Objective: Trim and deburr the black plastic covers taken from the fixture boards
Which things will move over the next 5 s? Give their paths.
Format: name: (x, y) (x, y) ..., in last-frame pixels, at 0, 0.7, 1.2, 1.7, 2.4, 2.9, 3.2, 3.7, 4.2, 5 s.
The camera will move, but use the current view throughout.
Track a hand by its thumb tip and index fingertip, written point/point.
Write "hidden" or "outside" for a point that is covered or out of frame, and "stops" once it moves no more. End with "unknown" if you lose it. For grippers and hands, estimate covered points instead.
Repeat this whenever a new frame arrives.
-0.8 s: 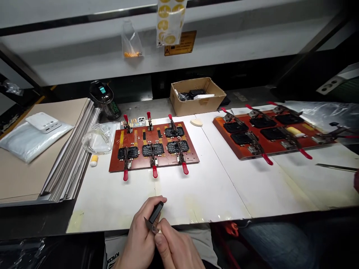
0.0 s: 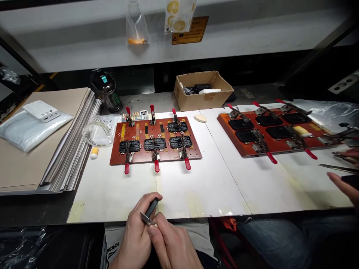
black plastic cover: (151, 208) (149, 208) (148, 209) (147, 211) (147, 214) (138, 201) (132, 203) (149, 205) (150, 201) (150, 202)
silver utility knife: (151, 223) (151, 224) (150, 224) (155, 216) (175, 194) (175, 210) (169, 212) (176, 189) (152, 214) (154, 211)
left hand: (153, 216)/(160, 197) (152, 214)/(158, 196) (153, 216)/(158, 197) (150, 212)/(157, 197) (151, 207)/(157, 198) (142, 195)/(140, 186) (134, 196)/(129, 188) (157, 203)/(160, 196) (150, 207)/(159, 186) (148, 208)/(156, 188)
right hand: (151, 224)/(154, 236) (151, 227)/(155, 239) (151, 226)/(155, 239) (154, 219)/(156, 231) (173, 194)/(176, 210) (161, 200)/(158, 196) (153, 204)/(153, 202) (168, 191)/(162, 188) (150, 213)/(154, 228) (151, 212)/(155, 227)

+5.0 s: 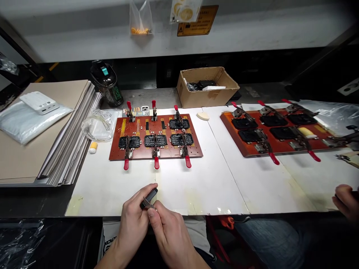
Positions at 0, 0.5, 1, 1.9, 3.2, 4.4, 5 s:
black plastic cover: (149, 198) (152, 201) (142, 196) (137, 191) stops
silver utility knife: (153, 208) (176, 196) (167, 205) (182, 179) stops
small yellow and white tube: (93, 147) (93, 147) (93, 147) (92, 146) (144, 196) (149, 196) (146, 176)
left hand: (147, 204)/(155, 185) (144, 205)/(160, 184) (138, 190)/(141, 180) (95, 148)/(92, 143) (138, 201)/(135, 175) stops
right hand: (150, 209)/(154, 224) (172, 191)/(167, 204) (156, 200)/(155, 202) (181, 181)/(179, 171) (141, 196)/(138, 192) (150, 199)/(147, 195) (149, 182)/(147, 178)

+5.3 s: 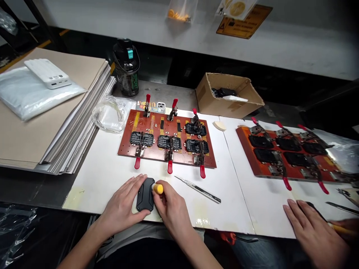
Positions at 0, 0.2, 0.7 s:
small yellow and white tube: (158, 188) (158, 200) (155, 187)

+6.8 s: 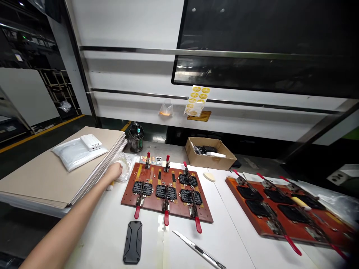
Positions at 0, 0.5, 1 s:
small clear plastic bag: (122, 169) (135, 213) outside
left hand: (126, 167)/(123, 168) (144, 209)/(136, 226) unknown

